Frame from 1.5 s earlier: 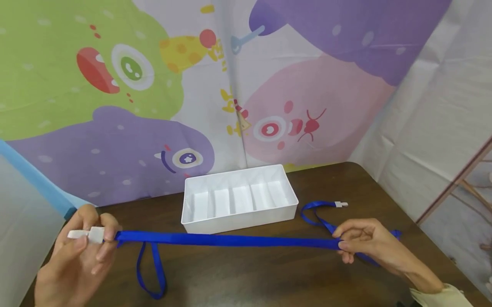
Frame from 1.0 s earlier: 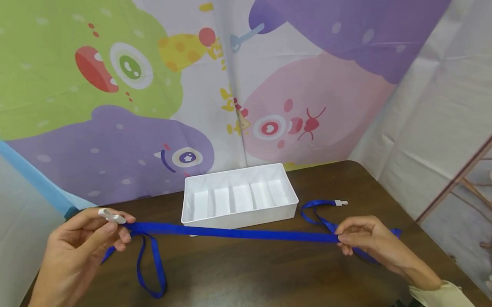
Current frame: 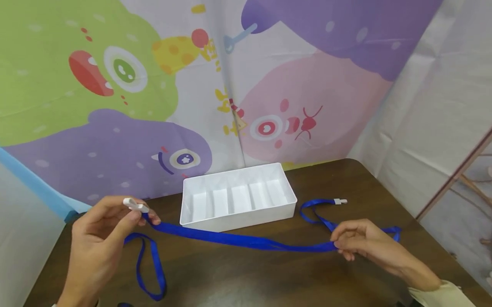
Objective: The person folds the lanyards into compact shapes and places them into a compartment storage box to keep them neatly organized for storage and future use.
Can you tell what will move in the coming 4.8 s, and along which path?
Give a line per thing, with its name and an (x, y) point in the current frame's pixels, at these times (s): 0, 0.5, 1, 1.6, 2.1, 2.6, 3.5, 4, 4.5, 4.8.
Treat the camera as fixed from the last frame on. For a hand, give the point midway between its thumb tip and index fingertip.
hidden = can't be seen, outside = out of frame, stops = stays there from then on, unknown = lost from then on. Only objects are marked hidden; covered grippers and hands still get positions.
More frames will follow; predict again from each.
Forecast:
blue lanyard with white clip: (234, 240) (237, 253) (236, 275) (226, 236) (216, 231) (192, 234) (191, 233) (201, 256) (211, 275) (223, 285)
left hand: (143, 206) (162, 213) (197, 226) (158, 192) (138, 185) (96, 182) (83, 185) (123, 187) (165, 207) (192, 226)
right hand: (329, 238) (319, 232) (279, 238) (231, 245) (247, 246) (255, 269) (290, 271) (293, 272) (286, 265) (277, 260)

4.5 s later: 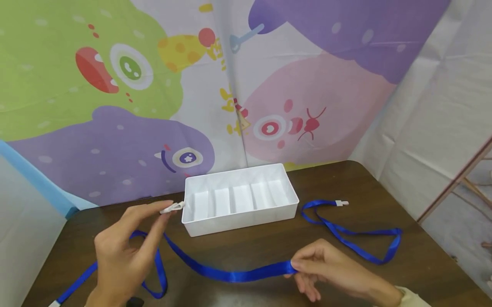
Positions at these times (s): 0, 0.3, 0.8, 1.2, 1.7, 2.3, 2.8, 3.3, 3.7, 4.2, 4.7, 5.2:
blue lanyard with white clip: (215, 274) (227, 284) (239, 291) (248, 274) (247, 269) (243, 254) (241, 254) (244, 264) (240, 268) (240, 272) (241, 282) (241, 275)
left hand: (171, 205) (198, 224) (235, 240) (247, 242) (242, 237) (216, 238) (185, 246) (187, 269) (185, 275) (185, 278) (183, 302) (200, 284)
right hand: (289, 265) (280, 260) (267, 256) (262, 249) (263, 252) (283, 249) (302, 251) (305, 252) (301, 251) (298, 254) (295, 256) (286, 252)

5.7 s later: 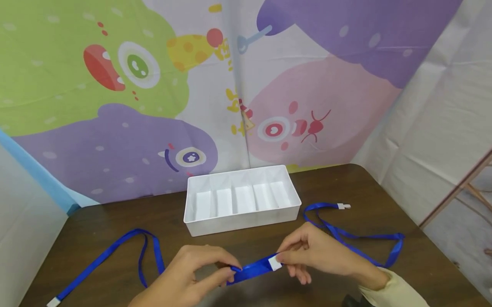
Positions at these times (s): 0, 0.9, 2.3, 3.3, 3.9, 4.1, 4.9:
blue lanyard with white clip: (254, 269) (254, 263) (253, 267) (257, 283) (261, 269) (260, 265) (259, 256)
left hand: (236, 264) (249, 257) (229, 266) (238, 290) (259, 271) (261, 256) (256, 256)
right hand: (275, 256) (253, 263) (273, 257) (270, 269) (260, 262) (259, 259) (261, 255)

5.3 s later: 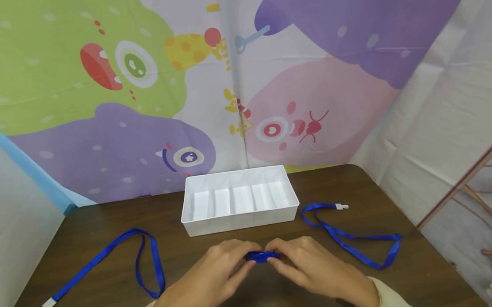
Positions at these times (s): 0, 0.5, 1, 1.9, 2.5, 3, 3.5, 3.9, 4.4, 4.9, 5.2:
blue lanyard with white clip: (262, 257) (289, 203) (287, 188) (277, 194) stops
blue lanyard with white clip: (351, 238) (351, 238) (351, 238) (351, 238) (351, 238) (337, 244) (335, 249) (289, 248) (274, 264) (260, 274) (268, 269)
left hand: (256, 252) (212, 217) (205, 222) (204, 230) (204, 230) (204, 228) (205, 216) (254, 244) (260, 248) (239, 243) (239, 253)
right hand: (264, 252) (289, 204) (287, 187) (276, 192) (308, 192) (322, 215) (303, 211) (284, 218) (270, 239) (262, 236) (247, 260)

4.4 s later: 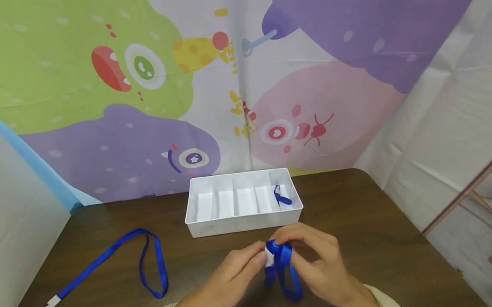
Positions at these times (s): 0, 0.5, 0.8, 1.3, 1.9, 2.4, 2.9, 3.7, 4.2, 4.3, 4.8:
blue lanyard with white clip: (281, 264) (269, 274) (276, 269) (271, 255) (248, 254) (233, 247) (224, 242) (214, 240) (209, 240) stops
left hand: (265, 250) (244, 244) (244, 254) (209, 239) (157, 223) (137, 225) (121, 226) (104, 228) (97, 226) stops
right hand: (275, 241) (267, 237) (251, 261) (270, 255) (288, 267) (309, 263) (321, 250) (319, 248) (322, 256) (325, 252) (325, 250)

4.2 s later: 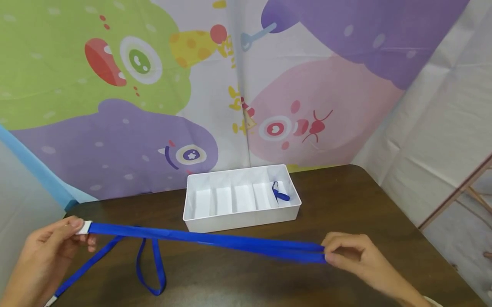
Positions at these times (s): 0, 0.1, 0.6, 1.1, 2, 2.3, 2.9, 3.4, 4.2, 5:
blue lanyard with white clip: (208, 239) (211, 238) (210, 240) (210, 239) (205, 240) (206, 244) (230, 271) (242, 254) (245, 237) (220, 226)
left hand: (93, 224) (96, 225) (95, 224) (100, 223) (107, 211) (115, 207) (218, 242) (203, 221) (165, 211) (123, 204)
right hand: (320, 253) (324, 249) (323, 246) (321, 246) (312, 264) (304, 268) (229, 254) (228, 241) (251, 237) (284, 238)

